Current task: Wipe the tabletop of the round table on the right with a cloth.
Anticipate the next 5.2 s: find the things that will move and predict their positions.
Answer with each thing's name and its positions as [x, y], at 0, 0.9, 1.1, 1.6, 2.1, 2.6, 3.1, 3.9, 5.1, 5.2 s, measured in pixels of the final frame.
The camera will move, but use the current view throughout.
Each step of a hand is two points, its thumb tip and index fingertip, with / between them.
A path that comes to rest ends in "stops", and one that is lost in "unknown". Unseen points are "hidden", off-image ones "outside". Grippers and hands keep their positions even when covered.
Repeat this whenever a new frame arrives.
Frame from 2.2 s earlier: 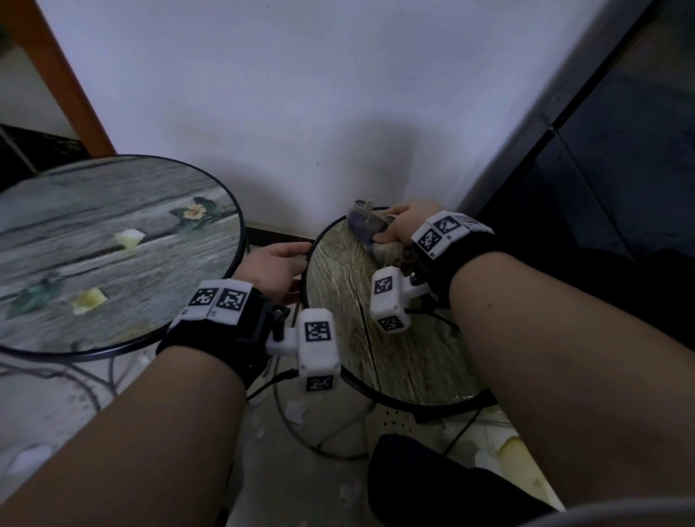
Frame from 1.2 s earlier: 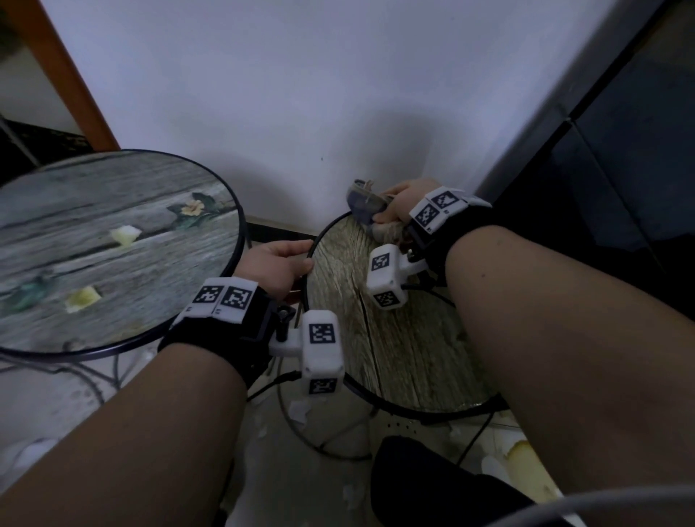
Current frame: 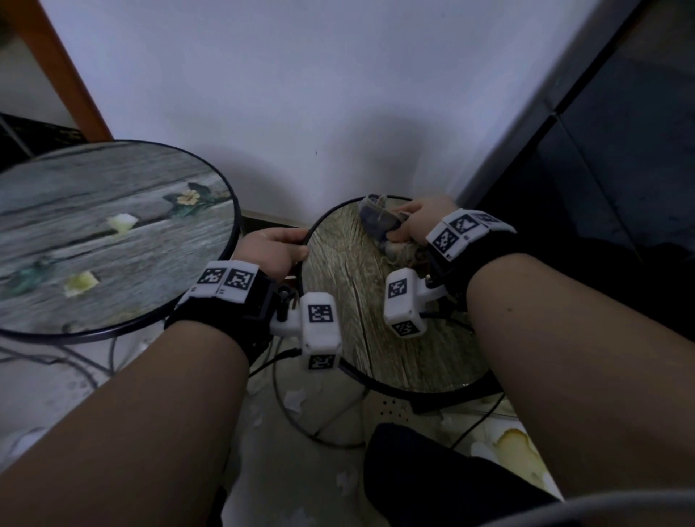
gray-blue cloth: [380, 223] [392, 264] [395, 271] [401, 297] [410, 327] [415, 346] [409, 349] [437, 335] [411, 291] [409, 286]
left hand: [308, 250]/[316, 233] [306, 264]/[308, 249] [310, 273]/[305, 256] [314, 304]/[317, 293] [317, 326]/[321, 326] [319, 342]/[315, 327] [290, 301]/[282, 287] [339, 274]/[319, 255] [320, 240]/[305, 231] [318, 240]/[308, 233]
right hand: [386, 234]/[384, 212] [401, 281]/[399, 252] [406, 291]/[404, 262] [414, 321]/[409, 289] [420, 350]/[415, 317] [426, 372]/[419, 334] [427, 379]/[414, 340] [452, 359]/[443, 327] [424, 308]/[420, 282] [421, 302]/[418, 277]

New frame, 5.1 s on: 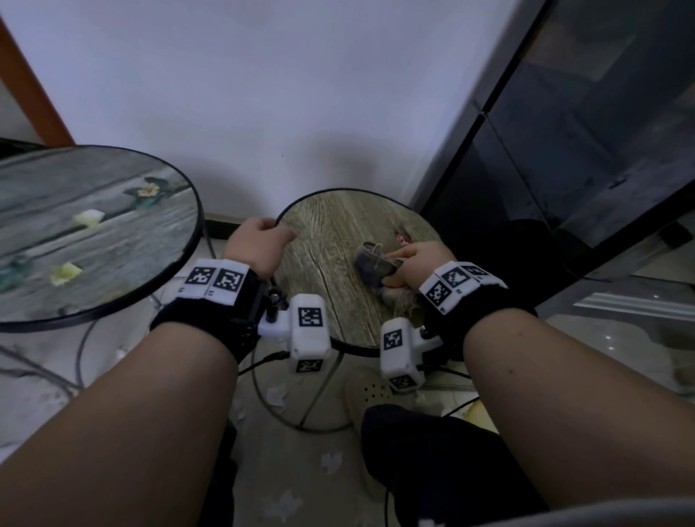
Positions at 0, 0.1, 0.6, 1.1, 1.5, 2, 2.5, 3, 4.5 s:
gray-blue cloth: [374, 267] [372, 263] [361, 245] [355, 232] [350, 221] [344, 209] [337, 200] [331, 189] [347, 194]
left hand: [290, 226]/[276, 221] [288, 226]/[279, 223] [277, 224]/[278, 225] [275, 223]/[276, 224] [259, 215]/[274, 218] [252, 209]/[274, 219] [259, 214]/[273, 220] [258, 218]/[274, 222] [260, 202]/[276, 217]
right hand: [384, 281]/[382, 260] [382, 276]/[379, 256] [370, 255]/[366, 238] [363, 245]/[362, 227] [355, 228]/[355, 211] [349, 216]/[352, 198] [338, 194]/[352, 195] [334, 188]/[339, 180] [354, 209]/[352, 192]

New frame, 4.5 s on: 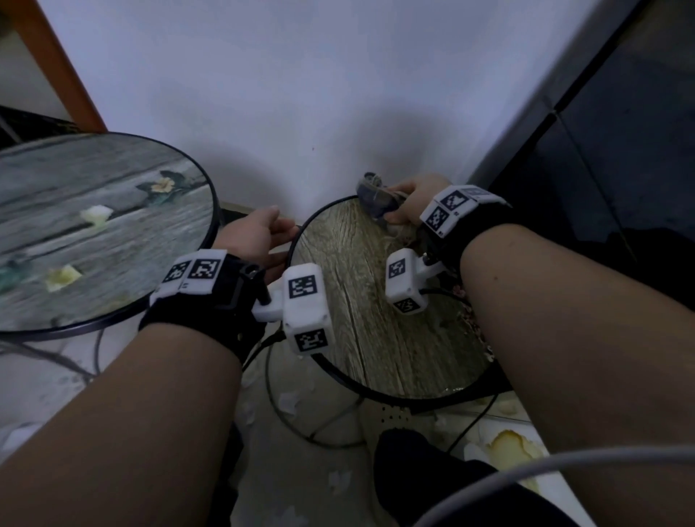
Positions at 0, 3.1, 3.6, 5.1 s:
gray-blue cloth: [378, 201] [411, 333] [431, 325] [389, 252]
left hand: [278, 207]/[294, 225] [293, 307]/[269, 294] [286, 311]/[270, 272] [283, 226]/[282, 221]
right hand: [384, 219]/[384, 198] [426, 366]/[419, 324] [447, 354]/[439, 317] [404, 269]/[395, 245]

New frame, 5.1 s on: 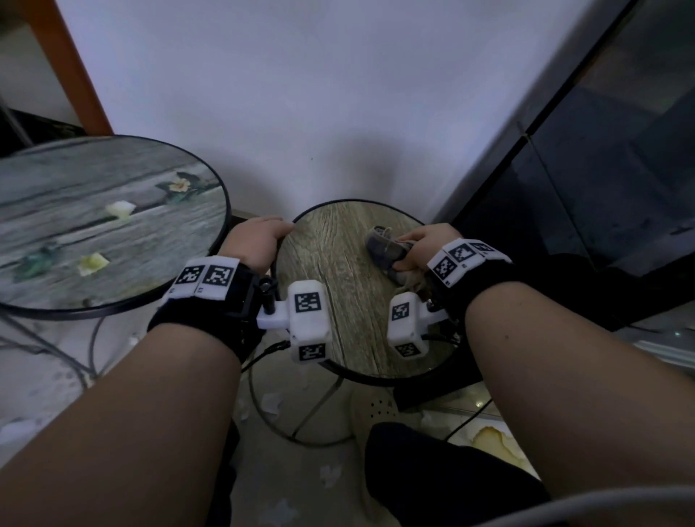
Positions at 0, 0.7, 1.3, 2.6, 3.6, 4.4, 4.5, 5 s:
gray-blue cloth: [386, 252] [372, 224] [364, 204] [396, 233] [423, 290] [433, 320] [434, 319] [445, 303]
left hand: [293, 225]/[290, 222] [285, 224]/[286, 227] [280, 223]/[291, 226] [294, 212]/[294, 223] [346, 267]/[349, 261] [345, 266]/[349, 263] [345, 264]/[349, 262] [339, 257]/[345, 254]
right hand: [399, 267]/[391, 246] [378, 233]/[379, 216] [369, 214]/[374, 197] [403, 249]/[401, 229] [431, 310]/[429, 284] [443, 340]/[438, 314] [445, 341]/[438, 314] [456, 318]/[453, 296]

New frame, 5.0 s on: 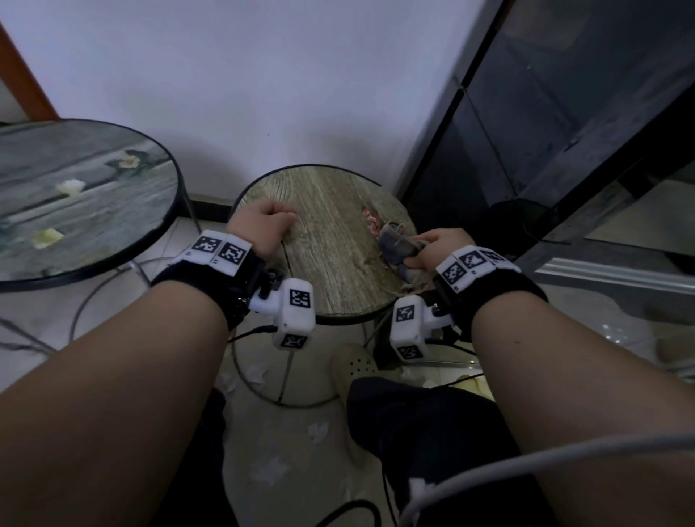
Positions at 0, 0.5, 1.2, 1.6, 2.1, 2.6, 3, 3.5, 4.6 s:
gray-blue cloth: [395, 249] [380, 227] [354, 194] [341, 178] [335, 170] [355, 170] [358, 180] [372, 203] [395, 242]
left hand: [290, 213]/[296, 211] [287, 191]/[284, 198] [267, 171]/[269, 175] [266, 170]/[268, 176] [266, 169]/[270, 176] [268, 172]/[272, 178] [270, 175]/[270, 175] [276, 176]/[278, 184] [287, 205]/[292, 202]
right hand: [405, 260]/[403, 242] [391, 240]/[385, 225] [363, 202]/[363, 192] [345, 182]/[350, 170] [340, 174]/[344, 164] [358, 179]/[362, 166] [368, 182]/[368, 173] [380, 214]/[378, 200] [404, 255]/[402, 237]

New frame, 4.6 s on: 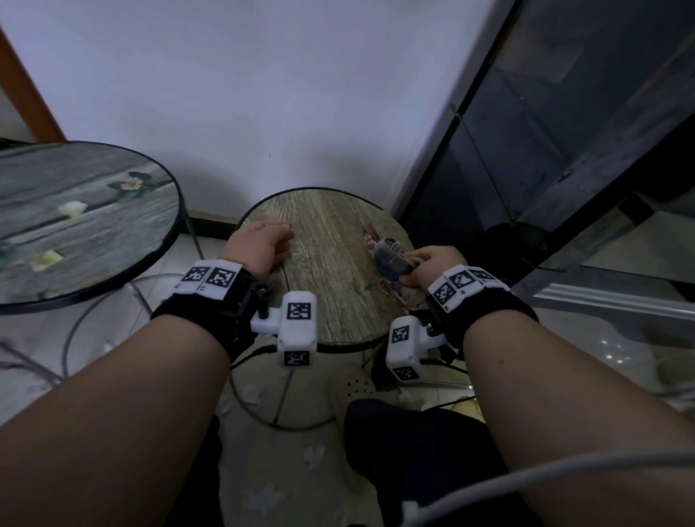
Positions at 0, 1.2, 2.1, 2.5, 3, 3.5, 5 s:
gray-blue cloth: [392, 264] [385, 230] [369, 208] [375, 202] [393, 215] [410, 235] [369, 192]
left hand: [285, 228]/[291, 225] [286, 195]/[289, 200] [289, 196]/[292, 200] [290, 196]/[294, 201] [292, 195]/[295, 201] [299, 204]/[302, 210] [309, 149]/[310, 151]
right hand: [401, 277]/[400, 258] [390, 235]/[391, 221] [378, 214]/[379, 203] [384, 209]/[384, 194] [397, 224]/[401, 212] [414, 248]/[414, 238] [387, 185]/[373, 194]

